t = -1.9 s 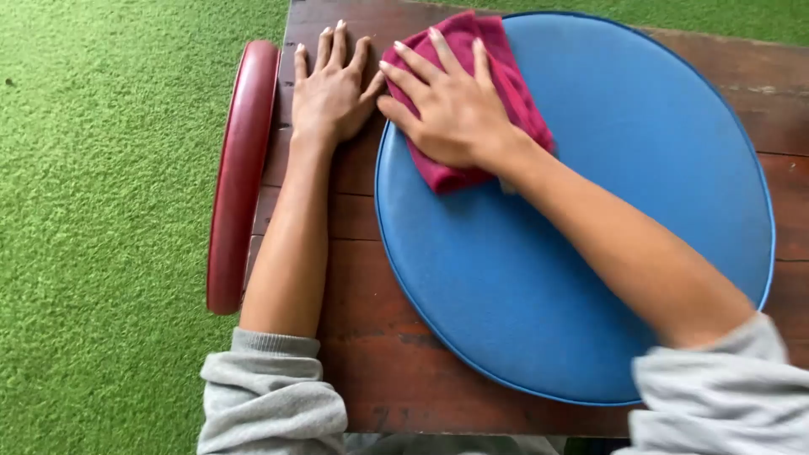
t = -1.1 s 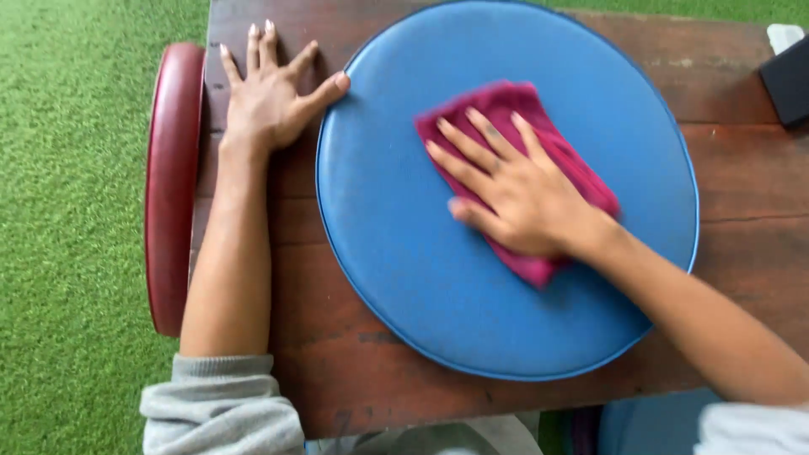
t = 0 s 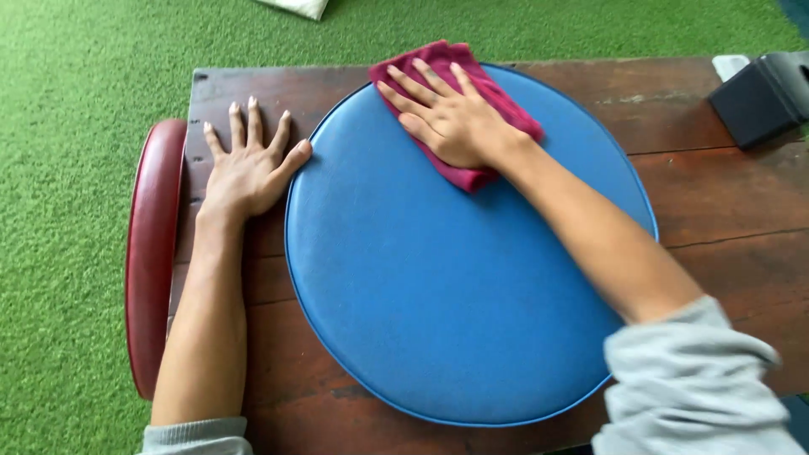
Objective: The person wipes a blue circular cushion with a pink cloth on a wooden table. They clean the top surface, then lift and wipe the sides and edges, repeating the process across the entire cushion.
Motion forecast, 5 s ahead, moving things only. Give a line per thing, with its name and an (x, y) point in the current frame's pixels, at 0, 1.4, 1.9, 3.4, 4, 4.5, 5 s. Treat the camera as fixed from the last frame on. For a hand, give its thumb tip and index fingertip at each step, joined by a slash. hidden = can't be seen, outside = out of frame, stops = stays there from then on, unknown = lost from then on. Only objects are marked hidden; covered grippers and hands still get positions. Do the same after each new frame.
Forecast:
pink cloth: (455, 115) (618, 189) (552, 99) (573, 152) (583, 252) (491, 107) (530, 341)
right hand: (404, 121)/(380, 84) (600, 193)/(572, 154) (534, 85)/(511, 60) (533, 158)/(505, 118) (531, 257)/(507, 208) (437, 106)/(425, 68) (482, 341)/(459, 271)

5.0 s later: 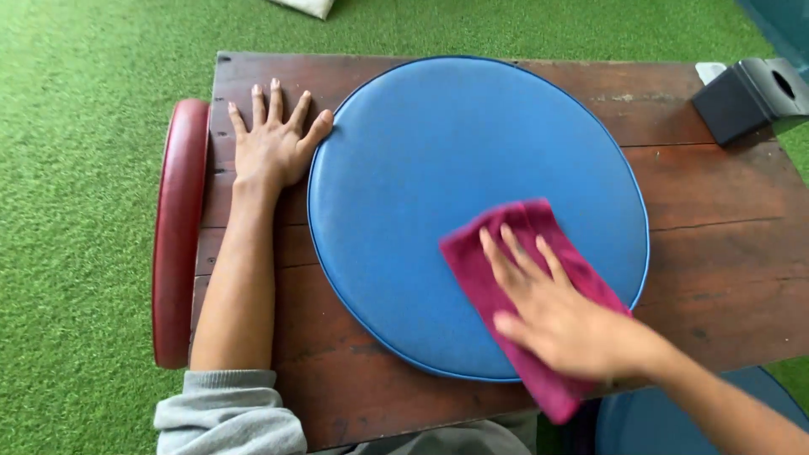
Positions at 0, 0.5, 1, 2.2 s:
pink cloth: (537, 303) (415, 108) (474, 322) (606, 283)
left hand: (332, 117)/(308, 93) (333, 119)/(307, 93) (330, 125)/(316, 103) (314, 126)/(301, 92)
right hand: (492, 306)/(473, 241) (357, 116)/(348, 78) (426, 346)/(398, 288) (578, 288)/(615, 224)

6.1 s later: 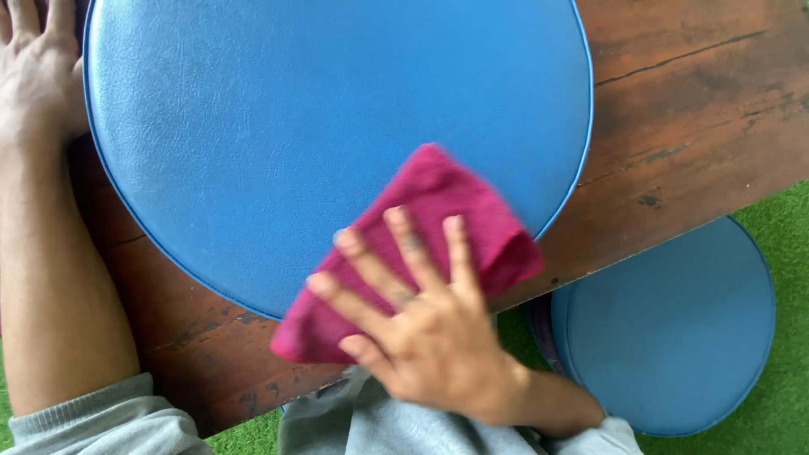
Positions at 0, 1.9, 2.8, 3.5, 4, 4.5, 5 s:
pink cloth: (411, 263) (305, 234) (493, 10) outside outside outside outside
left hand: (103, 41)/outside (115, 23)/outside (109, 23)/outside (113, 17)/outside (102, 16)/outside (108, 18)/outside (111, 32)/outside
right hand: (351, 332)/(328, 263) (260, 292)/(228, 214) outside (208, 30)/outside outside outside outside

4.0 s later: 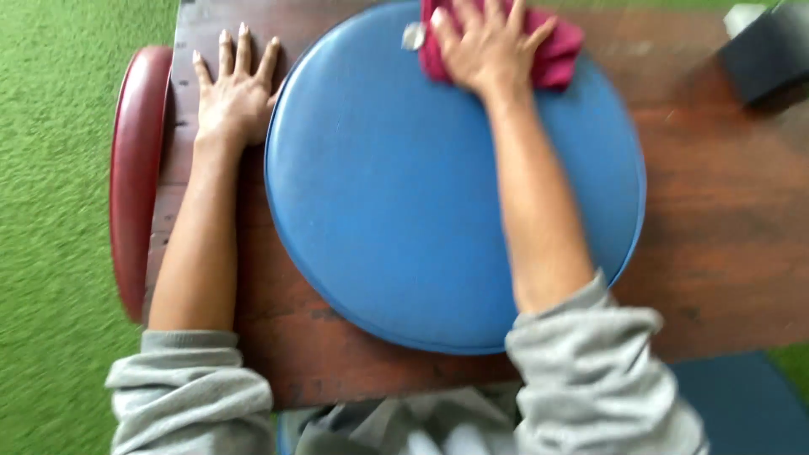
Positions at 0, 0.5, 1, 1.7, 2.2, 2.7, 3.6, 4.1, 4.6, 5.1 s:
pink cloth: (498, 40) (487, 77) (393, 63) (462, 60) (329, 84) (337, 91) (446, 93) (359, 148) (441, 111) (513, 132)
left hand: (293, 81)/(274, 42) (295, 82)/(277, 44) (290, 91)/(276, 44) (297, 83)/(277, 45) (293, 99)/(278, 45) (289, 98)/(277, 49) (295, 88)/(274, 48) stops
right hand: (433, 22)/outside (418, 72)/(428, 36) (343, 72)/(347, 36) (398, 61)/(411, 25) (267, 93)/(274, 54) (268, 102)/(281, 60) (387, 100)/(390, 58) (313, 175)/(299, 123) (375, 119)/(382, 73) (437, 132)/(451, 87)

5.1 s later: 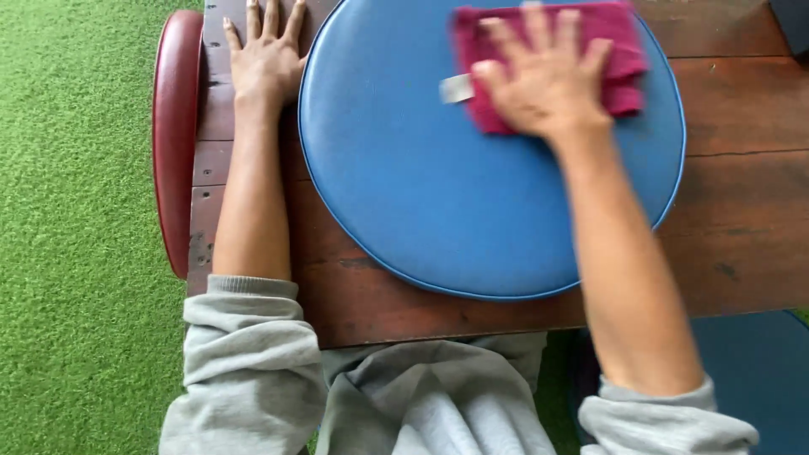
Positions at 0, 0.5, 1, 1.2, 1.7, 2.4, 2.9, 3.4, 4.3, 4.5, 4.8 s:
pink cloth: (549, 66) (598, 81) (552, 78) (541, 99) (606, 94) (519, 200) (568, 224) (562, 276) (626, 262) (600, 266) (598, 284)
left hand: (326, 38)/outside (324, 41)/outside (322, 36)/outside (330, 40)/outside (323, 41)/outside (324, 42)/outside (308, 48)/outside (312, 54)/outside stops
right hand: (469, 68)/(483, 22) (519, 74)/(532, 31) (483, 89)/(491, 41) (467, 108)/(474, 60) (528, 90)/(547, 44) (461, 235)/(459, 171) (516, 270)/(509, 200) (528, 342)/(513, 279) (559, 335)/(562, 256) (564, 326)/(560, 256) (559, 343)/(556, 282)

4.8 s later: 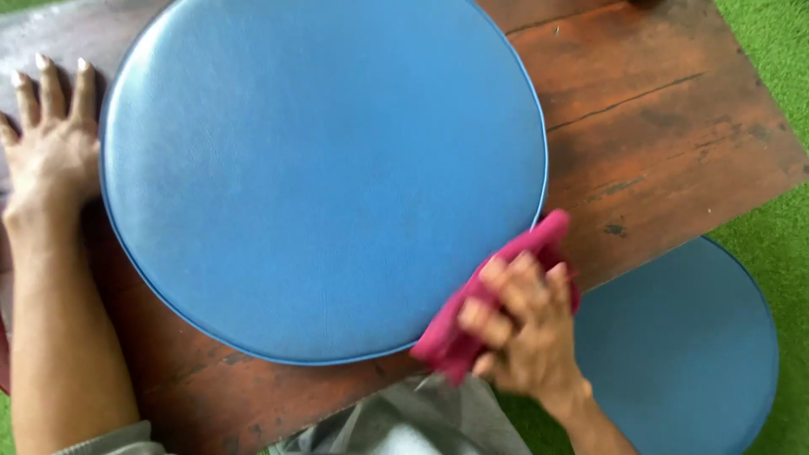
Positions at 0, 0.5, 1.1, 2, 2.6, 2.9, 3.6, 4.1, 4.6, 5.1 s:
pink cloth: (499, 300) (485, 298) (447, 281) (342, 253) (268, 218) (399, 14) (246, 57) (244, 25) outside outside
left hand: (131, 124)/(78, 58) (129, 120)/(74, 55) (122, 120)/(85, 55) (132, 105)/(87, 52) (128, 104)/(88, 57) (129, 100)/(89, 56) (134, 104)/(90, 57) (137, 105)/(95, 60) (132, 100)/(93, 58) (127, 102)/(90, 59)
right hand: (477, 375)/(461, 306) (472, 373)/(453, 298) (425, 329)/(396, 271) (340, 299)/(286, 263) (252, 279)/(194, 228) (329, 26)/outside (176, 89)/(171, 50) (161, 52)/(167, 19) outside outside

